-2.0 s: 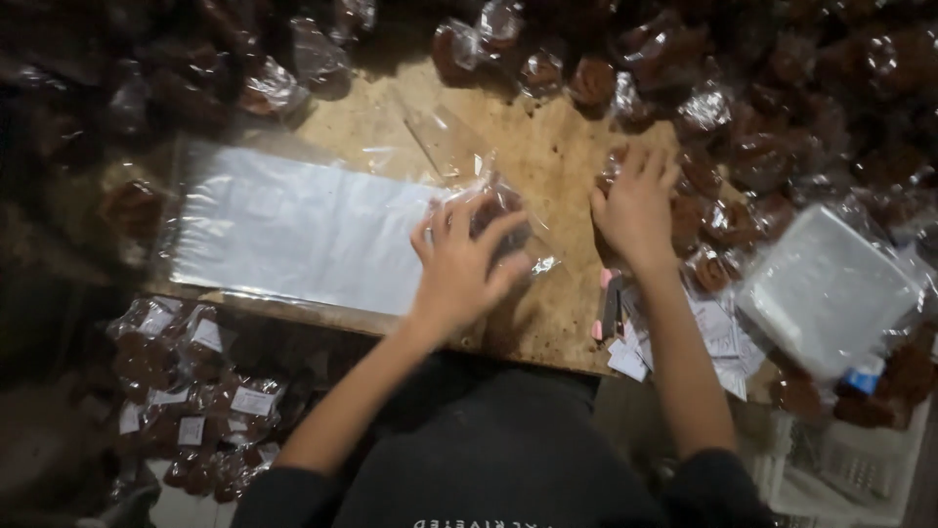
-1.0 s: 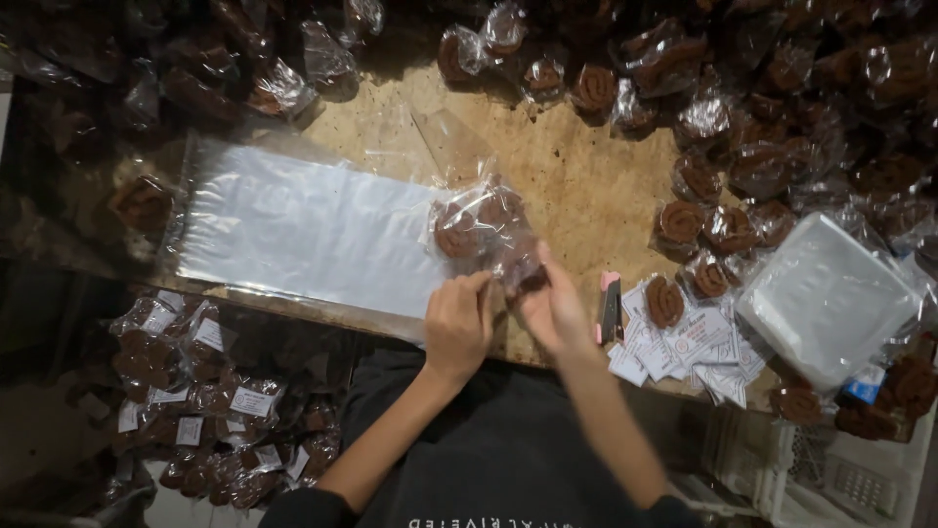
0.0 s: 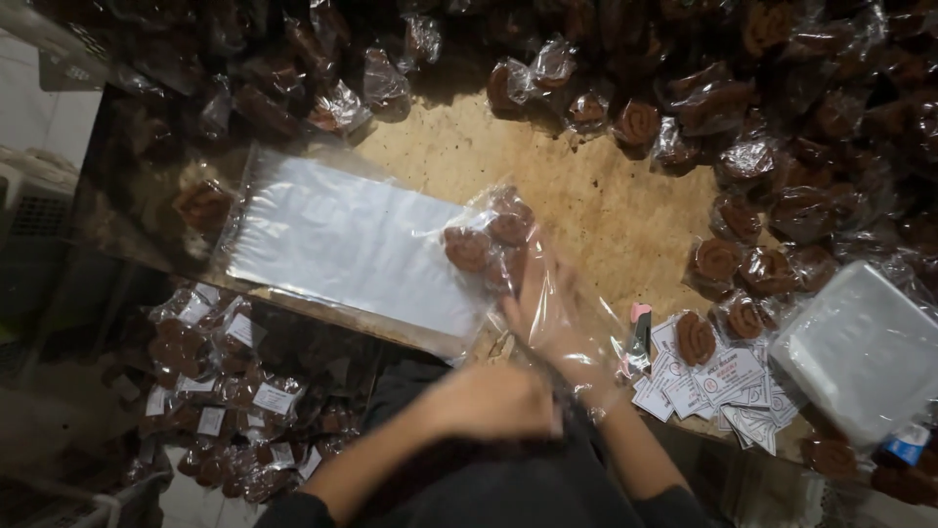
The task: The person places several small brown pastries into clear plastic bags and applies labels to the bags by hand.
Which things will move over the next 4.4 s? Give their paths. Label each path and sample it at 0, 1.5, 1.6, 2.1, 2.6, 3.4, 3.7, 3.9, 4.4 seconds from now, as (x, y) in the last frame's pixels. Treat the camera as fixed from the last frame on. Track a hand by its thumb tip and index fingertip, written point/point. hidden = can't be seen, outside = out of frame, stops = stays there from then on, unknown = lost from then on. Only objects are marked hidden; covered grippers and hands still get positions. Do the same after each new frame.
clear plastic bag of pastries: (510, 271) (521, 235) (520, 240) (516, 249) (512, 258) (512, 259) (515, 258) (510, 258) (509, 253)
wrapped brown pastry: (507, 268) (524, 222) (524, 222) (516, 223) (510, 231) (518, 253) stops
wrapped brown pastry: (714, 261) (686, 252) (684, 279) (533, 293) (505, 278) (513, 286) hidden hidden hidden
wrapped brown pastry: (588, 111) (588, 111) (588, 111) (588, 111) (588, 111) (588, 111) (588, 111) (588, 111) (567, 142)
left hand: (554, 402)/(542, 384) (561, 325)/(557, 318) (563, 333)/(555, 321) (564, 355)/(565, 353) (535, 372)/(527, 360) (522, 292)/(539, 257) (520, 291)/(535, 257) (519, 289)/(536, 257) (542, 322)/(550, 265)
right hand: (540, 272)/(524, 222) (651, 266)/(692, 231) (658, 301)/(668, 271) (557, 300)/(558, 287) (522, 296)/(516, 270) (554, 350)/(530, 321) (610, 125)/(643, 124) (593, 114)/(626, 105) (540, 170)/(552, 140)

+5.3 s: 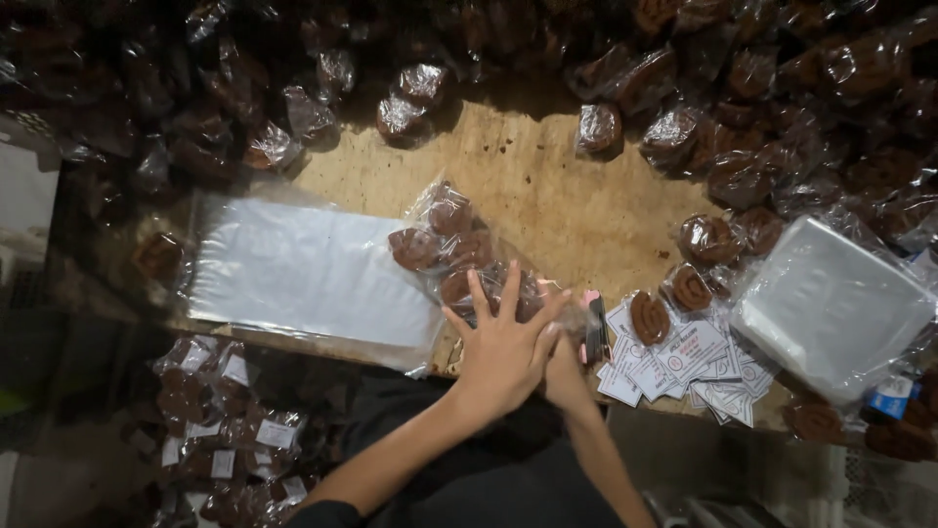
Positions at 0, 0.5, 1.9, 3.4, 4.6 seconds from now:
wrapped brown pastry: (517, 289) (519, 256) (512, 261) (517, 276) (501, 266)
white printed paper label: hidden hidden hidden (707, 345) (672, 324)
left hand: (558, 327)/(572, 292) (564, 329)/(577, 297) (491, 276)/(510, 252) (491, 287)/(518, 270) (518, 335)/(522, 336)
right hand: (538, 314)/(549, 279) (549, 294)/(570, 258) (526, 292)/(550, 261) (698, 349)/(712, 323) (703, 344)/(709, 338)

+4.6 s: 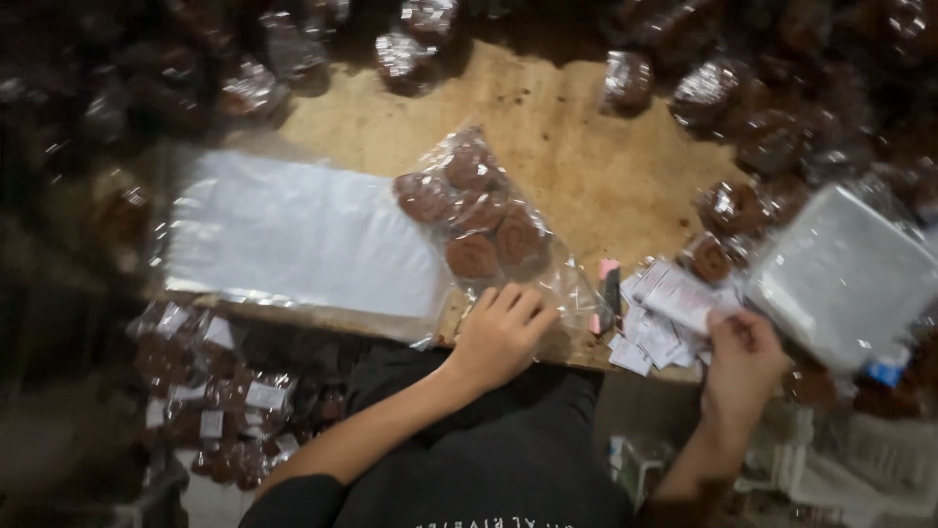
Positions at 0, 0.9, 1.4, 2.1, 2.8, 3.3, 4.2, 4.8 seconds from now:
clear plastic bag of pastries: (481, 223) (491, 229) (487, 232) (483, 237) (495, 304) (502, 302) (484, 300) (497, 281)
wrapped brown pastry: (520, 239) (541, 230) hidden hidden hidden hidden hidden hidden
white printed paper label: (686, 299) (511, 235) (508, 238) (521, 241) hidden hidden (479, 312) (491, 309)
left hand: (539, 314)/(544, 315) (578, 327)/(565, 318) (510, 268)/(529, 238) (512, 266)/(543, 225) (500, 258)/(497, 261) (524, 307)/(518, 282) (526, 235)/(521, 207) (527, 273)/(481, 196)
right hand: (716, 320)/(723, 315) (543, 283)/(562, 264) (542, 283)/(563, 246) (589, 240)/(581, 226) (520, 311)/(514, 292) (540, 299)/(556, 268) (529, 241)/(522, 247) (531, 230)/(560, 160)

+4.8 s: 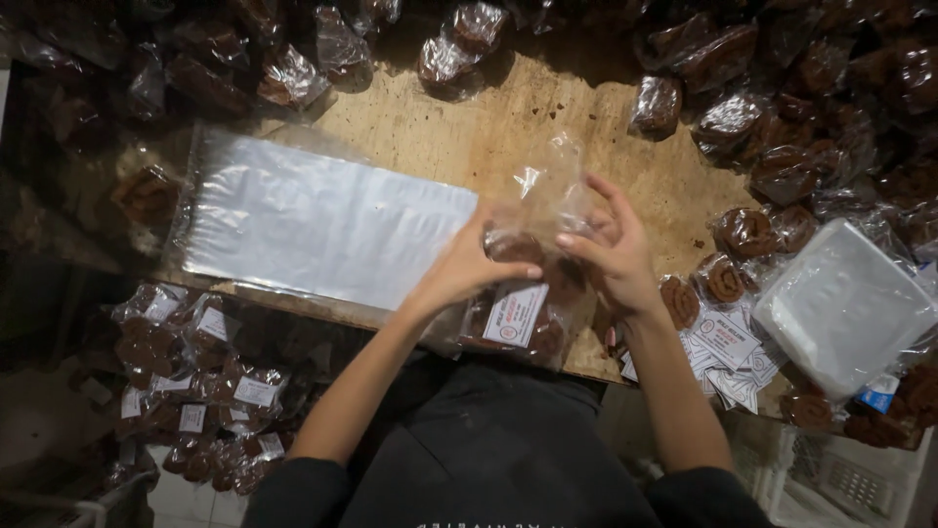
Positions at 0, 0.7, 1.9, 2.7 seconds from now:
clear plastic bag of pastries: (522, 286) (533, 297) (559, 305) (532, 294)
white printed paper label: (514, 314) (514, 324) hidden (526, 298)
left hand: (556, 280)/(508, 202) (554, 265)/(552, 247) (579, 274)/(585, 250) (552, 248)/(552, 223)
right hand: (561, 239)/(590, 172) (731, 307)/(739, 250) (584, 265)/(574, 285) (586, 219)/(582, 233)

